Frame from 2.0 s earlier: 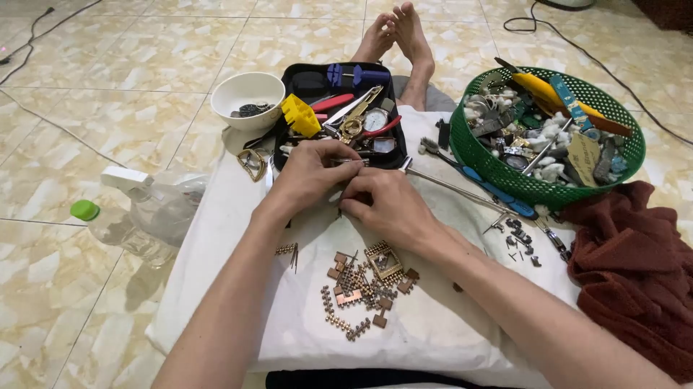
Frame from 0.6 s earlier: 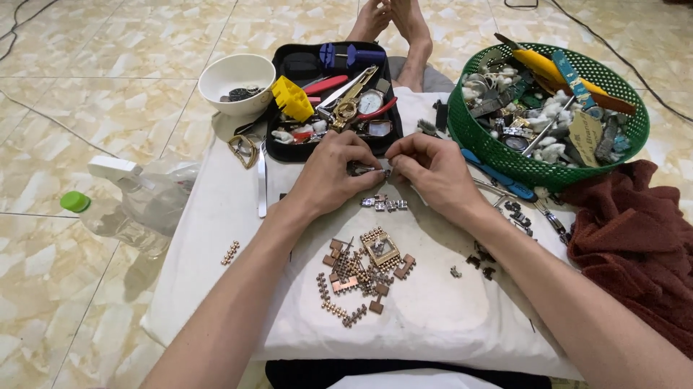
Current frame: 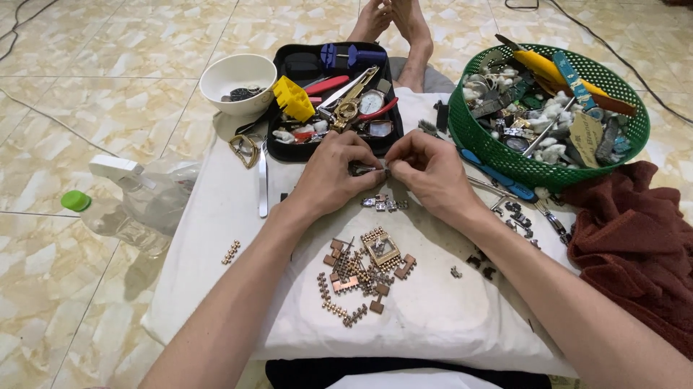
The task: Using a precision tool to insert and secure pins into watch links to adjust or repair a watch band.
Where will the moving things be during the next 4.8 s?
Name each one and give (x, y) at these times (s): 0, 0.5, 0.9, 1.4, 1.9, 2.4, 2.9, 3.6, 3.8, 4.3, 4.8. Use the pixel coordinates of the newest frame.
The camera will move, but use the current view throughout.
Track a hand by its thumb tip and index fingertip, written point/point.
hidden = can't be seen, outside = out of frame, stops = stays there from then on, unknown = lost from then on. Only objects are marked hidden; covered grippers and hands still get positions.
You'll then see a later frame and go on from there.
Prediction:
left hand: (379, 176)/(378, 169) (380, 177)/(380, 170) (381, 176)/(380, 169) (381, 176)/(379, 170) (381, 175)/(379, 170) (379, 173)/(379, 166) (368, 164)/(370, 159) (375, 170)/(374, 163) stops
right hand: (394, 168)/(386, 158) (395, 170)/(395, 158) (395, 171)/(392, 161) (393, 170)/(390, 163) (391, 173)/(392, 165) (401, 165)/(401, 157) (392, 177)/(383, 168) (400, 161)/(386, 162) stops

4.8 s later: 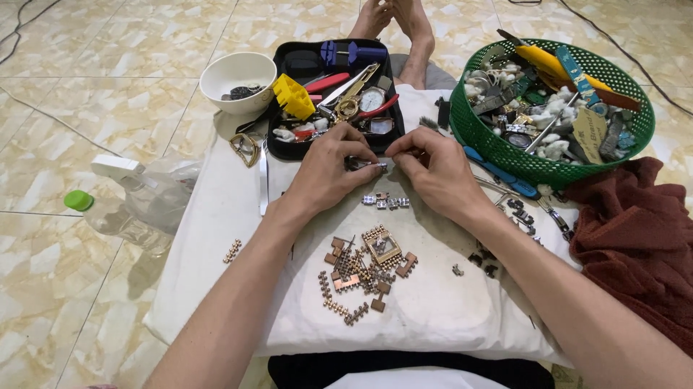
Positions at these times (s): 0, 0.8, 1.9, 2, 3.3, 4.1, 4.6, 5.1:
small watchmaker's hammer: (489, 184) (489, 184) (489, 184) (489, 184) (409, 153) (408, 159) (408, 160) (413, 144)
right hand: (401, 160)/(390, 155) (384, 161)/(389, 139) (390, 163)/(388, 144) (394, 159)/(388, 140) (429, 157)/(420, 157) (426, 163)/(418, 162) (424, 165)/(418, 164) (434, 148)/(424, 147)

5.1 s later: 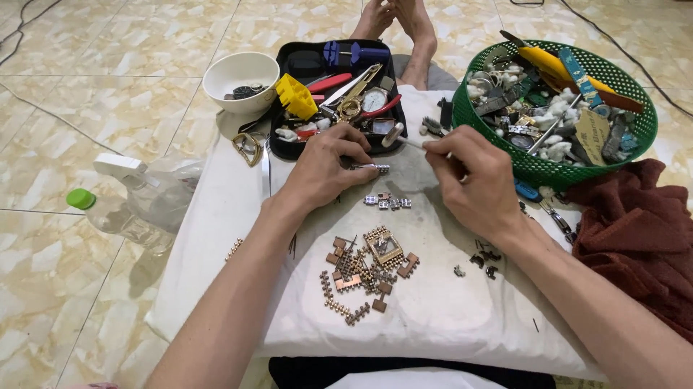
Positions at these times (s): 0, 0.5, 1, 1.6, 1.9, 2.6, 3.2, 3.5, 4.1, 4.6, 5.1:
small watchmaker's hammer: (415, 144) (408, 157) (412, 147) (408, 161) (417, 147) (407, 159) (413, 153) (408, 162) (413, 150) (408, 163) (415, 149)
right hand: (435, 147)/(426, 147) (423, 166)/(419, 164) (429, 154)/(423, 154) (421, 169)/(421, 171) (434, 154)/(431, 153) (426, 161)/(423, 159) (430, 163)/(426, 160) (426, 171)/(423, 170) (430, 160)/(427, 163) (423, 170)/(419, 169) (430, 154)/(428, 156)

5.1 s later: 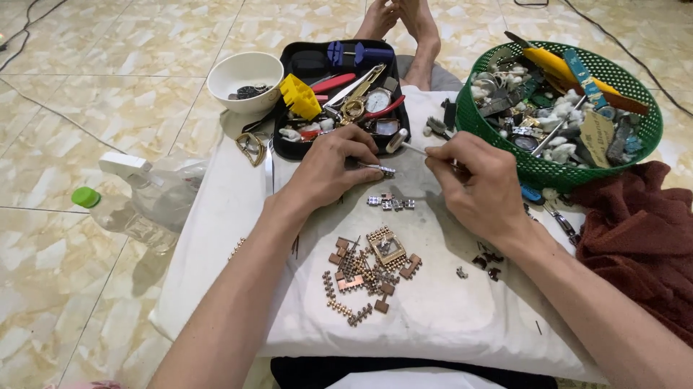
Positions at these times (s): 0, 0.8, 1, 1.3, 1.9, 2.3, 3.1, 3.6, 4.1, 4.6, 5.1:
small watchmaker's hammer: (417, 150) (411, 163) (411, 164) (418, 147) (408, 168) (407, 171) (410, 166) (419, 150) (419, 148) (410, 168) (422, 157)
right hand: (432, 154)/(430, 156) (428, 175)/(426, 174) (426, 171)/(425, 174) (435, 155)/(433, 160) (432, 171)/(430, 176) (420, 179)/(423, 181) (423, 178)/(425, 177) (427, 172)/(427, 174) (432, 154)/(436, 161) (424, 175)/(429, 177) (434, 162)/(434, 162)

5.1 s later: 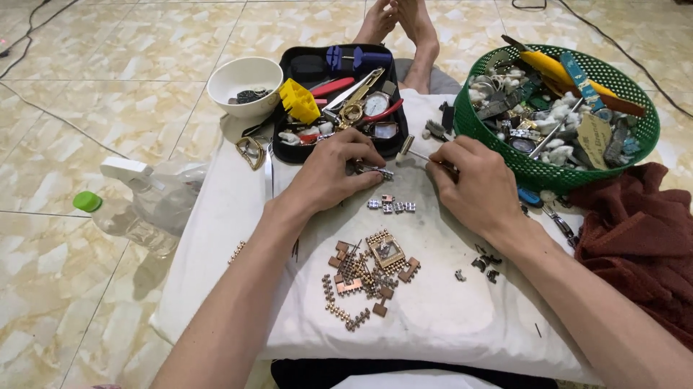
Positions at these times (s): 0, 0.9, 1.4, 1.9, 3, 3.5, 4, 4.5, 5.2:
silver watch band section: (378, 171) (376, 158) (379, 160) (381, 160) (389, 157) (382, 150) (381, 149) (382, 151) (371, 135)
left hand: (381, 178)/(383, 166) (377, 164)/(378, 161) (381, 164)/(381, 161) (385, 171)/(384, 159) (384, 169)/(387, 151) (386, 160)/(386, 143) (385, 162)/(385, 147) (387, 162)/(385, 147) (374, 139)/(375, 134)
right hand: (435, 162)/(434, 162) (435, 163)/(435, 161) (398, 162)/(395, 162) (400, 163)/(396, 161) (396, 170)/(397, 160) (455, 109)/(427, 125) (460, 111)/(412, 138) (456, 121)/(414, 157) (405, 184)/(396, 182)

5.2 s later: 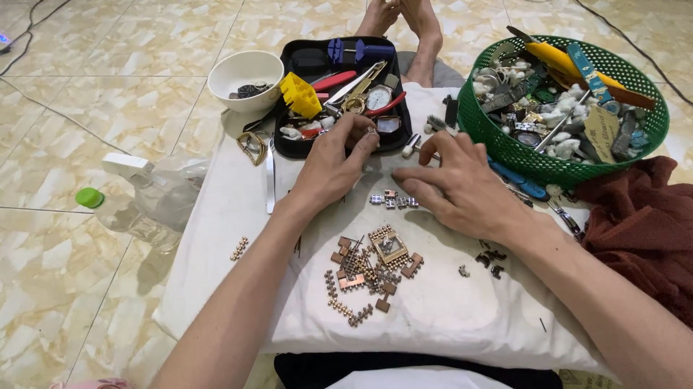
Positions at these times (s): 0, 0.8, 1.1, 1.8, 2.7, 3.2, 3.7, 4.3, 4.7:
silver watch band section: (371, 131) (373, 131) (372, 130) hidden hidden (353, 136) (351, 137) hidden hidden
small watchmaker's hammer: (422, 151) (423, 137) (435, 152) (375, 210) (405, 216) stops
blue and black toothbrush: (507, 174) (507, 174) (507, 174) (507, 174) (450, 158) (436, 157) (407, 187) (445, 168) (466, 164)
left hand: (375, 135)/(376, 130) (375, 137)/(376, 132) (375, 135)/(376, 130) (350, 124)/(366, 115) (352, 143)/(356, 102) (365, 144)/(368, 134) (361, 142)/(360, 137) (359, 131)/(356, 131) (357, 134)/(356, 128)
right hand: (406, 181)/(398, 179) (415, 162)/(415, 151) (449, 160)/(455, 159) (393, 206)/(389, 203) (470, 159)/(466, 154) (454, 158)/(446, 156) (437, 189)/(418, 187) (465, 174)/(455, 171) (484, 176)/(480, 162)

